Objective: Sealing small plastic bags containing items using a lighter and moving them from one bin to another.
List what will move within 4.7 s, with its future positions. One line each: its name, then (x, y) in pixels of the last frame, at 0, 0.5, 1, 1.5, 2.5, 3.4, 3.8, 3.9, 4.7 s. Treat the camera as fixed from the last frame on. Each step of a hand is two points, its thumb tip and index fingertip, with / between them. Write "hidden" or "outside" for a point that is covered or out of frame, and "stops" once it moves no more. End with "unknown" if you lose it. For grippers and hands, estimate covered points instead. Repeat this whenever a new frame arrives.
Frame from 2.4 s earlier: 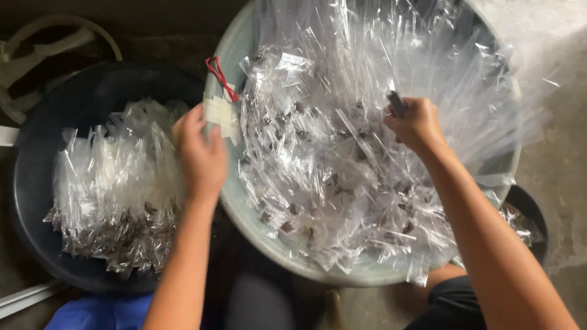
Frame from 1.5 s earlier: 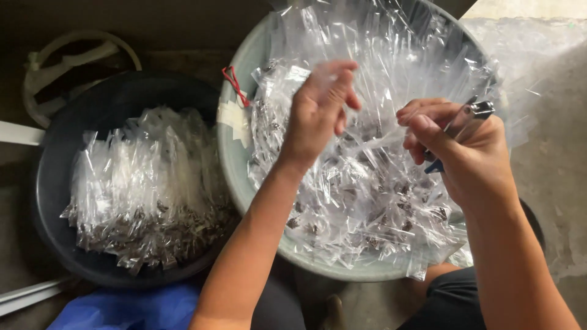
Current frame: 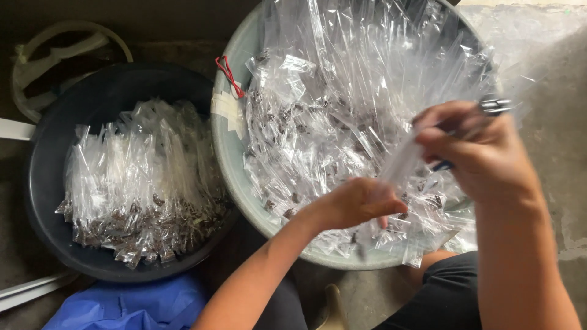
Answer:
small metal stapler with blue tip: (474, 126) (535, 126) (474, 122) (467, 119) (490, 103) (502, 92) (467, 108) (475, 109) (464, 117)
bunch of clear plastic sachets: (393, 182) (437, 128) (389, 158) (390, 154) (188, 174) hidden hidden hidden hidden
bunch of clear plastic sachets: hidden hidden hidden hidden hidden (436, 108) (386, 131) (394, 135) (385, 160)
left hand: (403, 208)/(394, 212) (279, 74)/(270, 72) (390, 134)/(399, 120) (393, 149)/(397, 175) (197, 200)/(180, 188) (354, 54)/(353, 54) (374, 112)/(373, 89) (383, 136)/(381, 106) (373, 140)/(394, 120)
right hand: (424, 137)/(424, 135) (466, 124)/(475, 120) (424, 124)/(422, 109) (423, 97)/(424, 84) (457, 97)/(460, 104) (454, 84)/(459, 83) (419, 108)/(416, 74) (430, 98)/(428, 87) (416, 120)/(420, 122)

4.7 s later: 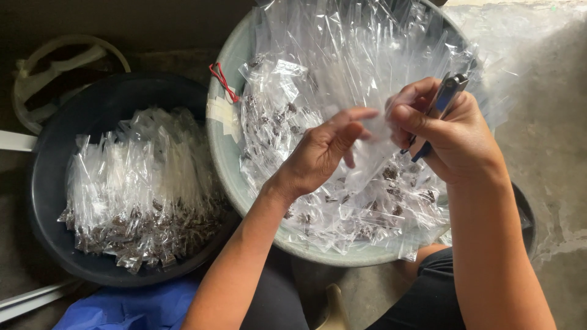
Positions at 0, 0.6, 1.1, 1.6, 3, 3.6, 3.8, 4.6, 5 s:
small metal stapler with blue tip: (439, 109) (436, 111) (559, 94) (452, 112) (449, 103) (386, 125) (479, 95) (428, 112) (433, 113)
bunch of clear plastic sachets: (369, 154) (383, 160) (454, 108) (381, 154) (186, 130) hidden hidden hidden hidden
bunch of clear plastic sachets: hidden hidden hidden hidden hidden hidden (410, 110) (360, 141) (365, 139)
left hand: (355, 134)/(377, 115) (391, 175)/(394, 180) (345, 113)/(339, 118) (379, 133)/(384, 125) (195, 176)/(202, 172) (243, 118)/(240, 104) (362, 92)/(323, 67) (368, 115)/(348, 117) (359, 123)/(362, 123)
right hand: (395, 114)/(399, 116) (401, 114)/(402, 114) (491, 86)/(510, 83) (406, 116)/(406, 114) (423, 85)/(425, 104) (366, 130)/(363, 122) (428, 92)/(431, 87) (380, 114)/(377, 98) (390, 116)/(386, 97)

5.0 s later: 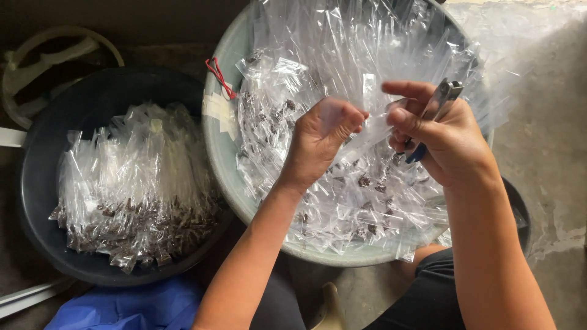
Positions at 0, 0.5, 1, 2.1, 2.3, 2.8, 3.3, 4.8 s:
small metal stapler with blue tip: (435, 113) (451, 115) (430, 114) (431, 112) (387, 131) (432, 106) (400, 84) (421, 111)
bunch of clear plastic sachets: (365, 139) (377, 146) (355, 147) (363, 149) (342, 144) (370, 177) (140, 179) hidden
left hand: (360, 122)/(362, 122) (325, 108)/(341, 131) (327, 117)/(354, 135) (361, 147)/(369, 176) (346, 142)/(350, 165) (348, 209)/(347, 225) (154, 196)/(123, 192) (345, 119)/(349, 123)
right hand: (391, 116)/(387, 95) (402, 127)/(392, 105) (382, 119)/(382, 116) (390, 91)/(390, 82) (372, 102)/(354, 105) (433, 69)/(417, 113) (373, 94)/(390, 99) (383, 110)/(384, 112)

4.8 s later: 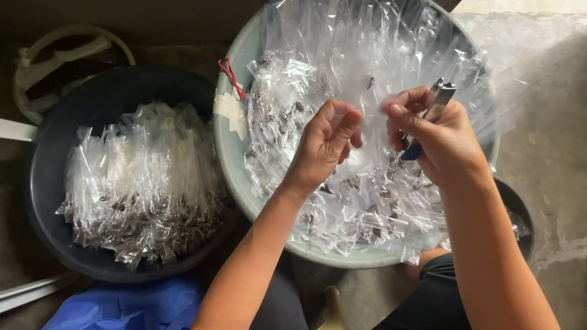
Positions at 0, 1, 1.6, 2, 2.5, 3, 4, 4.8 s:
small metal stapler with blue tip: (431, 114) (442, 120) (562, 114) (478, 119) (465, 120) (433, 119) (432, 124) (425, 168)
bunch of clear plastic sachets: (369, 138) (373, 137) (476, 100) (424, 142) (399, 139) (383, 140) (363, 175) (132, 169)
left hand: (357, 119)/(360, 124) (379, 143)/(375, 132) (374, 119)/(364, 115) (387, 108)/(387, 107) (401, 151)/(405, 167) (385, 150)/(382, 175) (347, 212)/(353, 211) (171, 162)/(153, 152)
right hand: (393, 112)/(394, 114) (398, 116)/(400, 125) (511, 92)/(532, 93) (433, 122)/(431, 93) (415, 119)/(423, 120) (434, 84)/(394, 104) (396, 129)/(400, 133) (417, 173)/(417, 169)

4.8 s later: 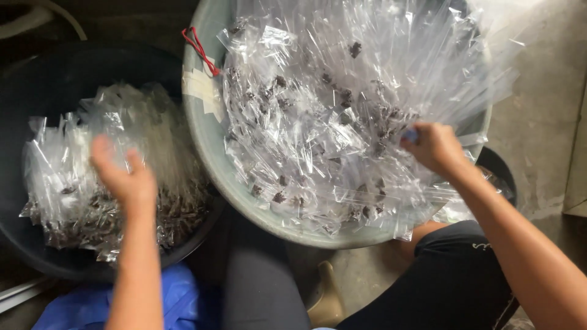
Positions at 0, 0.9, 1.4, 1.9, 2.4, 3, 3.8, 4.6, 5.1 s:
small metal stapler with blue tip: (412, 137) (468, 100) (516, 98) outside (500, 97) (459, 109) (422, 109) (428, 126) (411, 138)
bunch of clear plastic sachets: hidden (411, 123) (433, 139) (509, 93) (436, 115) (396, 145) (372, 131) (53, 128) (31, 186)
left hand: (136, 149)/(113, 139) (389, 102)/(375, 99) (409, 174)/(406, 170) (368, 78)/(354, 80) (398, 75)/(387, 73) (376, 141)/(385, 80) (375, 128)/(370, 151) (86, 169)/(82, 174) (214, 180)/(200, 162)
right hand: (404, 143)/(404, 139) (415, 103)/(425, 124) (462, 98)/(470, 95) (551, 89)/(566, 91) (442, 100)/(443, 77) (403, 116)/(409, 118) (420, 73)/(387, 74) (410, 142)/(408, 141) (392, 155)/(391, 152)

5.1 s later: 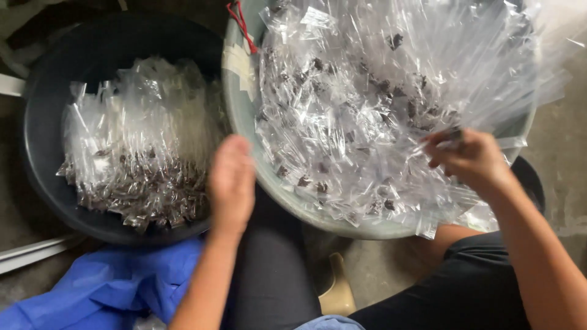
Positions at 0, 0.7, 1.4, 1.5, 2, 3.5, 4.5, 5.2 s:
small metal stapler with blue tip: (449, 138) (514, 110) (529, 102) (523, 111) (496, 114) (463, 122) (571, 126) (479, 135)
bunch of clear plastic sachets: hidden (444, 118) (444, 105) (439, 113) (418, 134) (382, 139) (478, 96) (400, 147)
left hand: (248, 158)/(235, 139) (301, 127)/(301, 134) (328, 126)/(313, 109) (339, 124)/(320, 98) (350, 96)/(344, 92) (360, 112)/(373, 126) (319, 119)/(321, 121) (408, 138)/(407, 121)
right hand: (427, 153)/(426, 149) (473, 101)/(464, 99) (481, 83)/(476, 86) (477, 92)/(469, 93) (446, 105)/(449, 105) (412, 109)/(414, 98) (508, 106)/(516, 106) (429, 130)/(429, 125)

